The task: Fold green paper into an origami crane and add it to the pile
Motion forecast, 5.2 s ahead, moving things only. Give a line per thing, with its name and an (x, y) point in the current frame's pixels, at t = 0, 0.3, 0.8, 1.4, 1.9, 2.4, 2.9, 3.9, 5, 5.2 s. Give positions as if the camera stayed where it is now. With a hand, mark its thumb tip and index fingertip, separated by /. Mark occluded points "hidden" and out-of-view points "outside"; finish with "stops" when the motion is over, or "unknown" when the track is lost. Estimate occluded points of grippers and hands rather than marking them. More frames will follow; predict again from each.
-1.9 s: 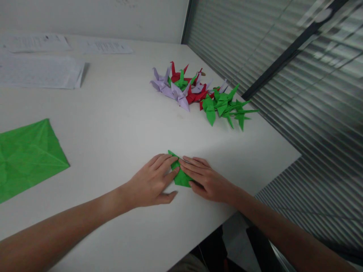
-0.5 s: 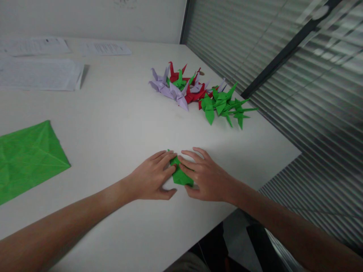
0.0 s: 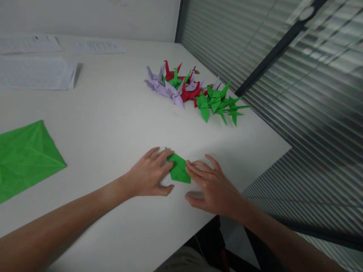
left hand: (172, 186)/(174, 165) (172, 185)/(173, 166) (172, 186)/(174, 165) (172, 186)/(174, 165) (172, 186)/(178, 161) (173, 188)/(180, 160) (171, 187)/(181, 159) (171, 186)/(179, 160) (171, 184)/(182, 170) (170, 183)/(181, 174)
right hand: (187, 194)/(183, 170) (174, 176)/(174, 158) (181, 196)/(185, 168) (177, 204)/(178, 170) (175, 199)/(178, 171) (172, 196)/(178, 173) (173, 194)/(179, 174) (165, 214)/(168, 178) (185, 185)/(175, 178) (184, 185)/(177, 179)

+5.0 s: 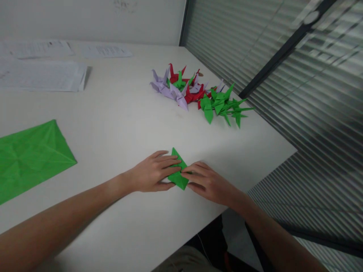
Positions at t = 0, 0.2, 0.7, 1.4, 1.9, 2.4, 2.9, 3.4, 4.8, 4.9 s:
small folded green origami paper: (178, 170) (178, 170) (178, 169) (178, 165) stops
left hand: (174, 183)/(185, 170) (173, 182)/(184, 173) (173, 184)/(182, 177) (174, 178)/(182, 173) (173, 182)/(181, 176) (172, 180)/(182, 175) (167, 179)/(178, 178) (167, 179)/(177, 177) (169, 182)/(179, 179) (170, 183)/(181, 179)
right hand: (188, 184)/(178, 178) (187, 184)/(180, 179) (189, 181)/(185, 182) (183, 181)/(182, 177) (185, 167)/(187, 170) stops

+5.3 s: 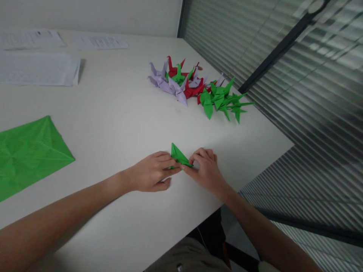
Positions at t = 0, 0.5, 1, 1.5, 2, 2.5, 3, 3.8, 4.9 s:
small folded green origami paper: (179, 158) (179, 158) (179, 159) (177, 159) (174, 160) (173, 154) (172, 151) stops
left hand: (171, 179)/(184, 170) (171, 179)/(184, 170) (170, 180)/(182, 171) (169, 181)/(183, 160) (166, 155)/(172, 142) (173, 167)/(174, 160) (171, 164)/(171, 163) (158, 166)/(161, 169) (160, 161)/(162, 169)
right hand: (182, 166)/(190, 165) (193, 164)/(198, 159) (193, 177)/(188, 169) (180, 166)/(183, 165) (180, 156)/(182, 145) (180, 169)/(175, 165) (182, 162)/(177, 163) (177, 155)/(180, 157) (176, 154)/(181, 157)

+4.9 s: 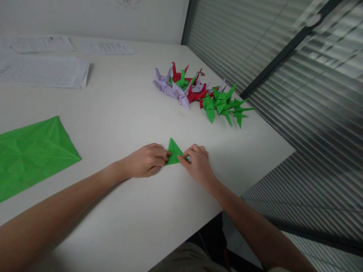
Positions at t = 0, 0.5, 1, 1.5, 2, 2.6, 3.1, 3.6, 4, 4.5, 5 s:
left hand: (163, 163)/(165, 171) (164, 164)/(171, 168) (167, 168)/(178, 165) (167, 168)/(177, 164) (167, 168)/(177, 165) (167, 168)/(176, 165) (166, 169)/(176, 164) (164, 169)/(176, 164) (165, 166)/(174, 163) (165, 164)/(171, 153) (166, 163)/(171, 158)
right hand: (179, 157)/(183, 160) (178, 156)/(182, 160) (179, 156)/(182, 160) (181, 155)/(185, 160) (181, 155)/(186, 159) (173, 178)/(174, 164) (182, 171)/(181, 160) (181, 160)/(176, 149) (181, 173)/(180, 168) (185, 158)/(181, 156) (179, 150)/(176, 144)

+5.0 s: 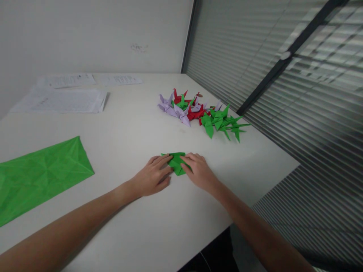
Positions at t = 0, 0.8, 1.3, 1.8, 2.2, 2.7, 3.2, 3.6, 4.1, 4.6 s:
small folded green origami paper: (177, 162) (175, 161) (177, 169) (178, 175) (178, 175) (177, 176) (177, 178) (174, 178) (175, 178) (175, 173)
left hand: (169, 177)/(173, 172) (169, 179)/(175, 173) (174, 185)/(177, 171) (175, 195)/(174, 173) (175, 191)/(173, 174) (170, 177)/(173, 170) (167, 171)/(174, 163) (162, 168)/(170, 158) (161, 172)/(169, 168) (164, 168)/(168, 164)
right hand: (181, 164)/(179, 159) (179, 158)/(172, 155) (185, 181)/(180, 173) (188, 182)/(182, 179) (187, 186)/(182, 177) (184, 175)/(180, 171) (179, 167)/(178, 167) (177, 168)/(172, 167) (182, 177)/(170, 170) (177, 163)/(179, 162)

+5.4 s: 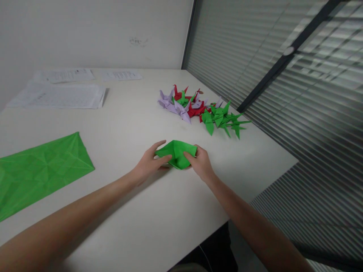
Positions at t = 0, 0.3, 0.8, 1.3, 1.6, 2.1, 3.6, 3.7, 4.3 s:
small folded green origami paper: (177, 155) (177, 153) (177, 160) (175, 162) (175, 162) (179, 157) stops
left hand: (171, 154)/(166, 141) (165, 158)/(168, 144) (162, 156)/(168, 145) (179, 177)/(178, 170) (177, 172)/(176, 168) (175, 173)/(182, 168) (178, 182)/(182, 163) stops
right hand: (184, 152)/(187, 154) (187, 150)/(188, 146) (183, 182)/(179, 164) (181, 173)/(183, 172) (181, 170)/(182, 171) (184, 163)/(187, 165) (191, 160)/(194, 161) (192, 160)/(193, 160) (191, 158)/(193, 157)

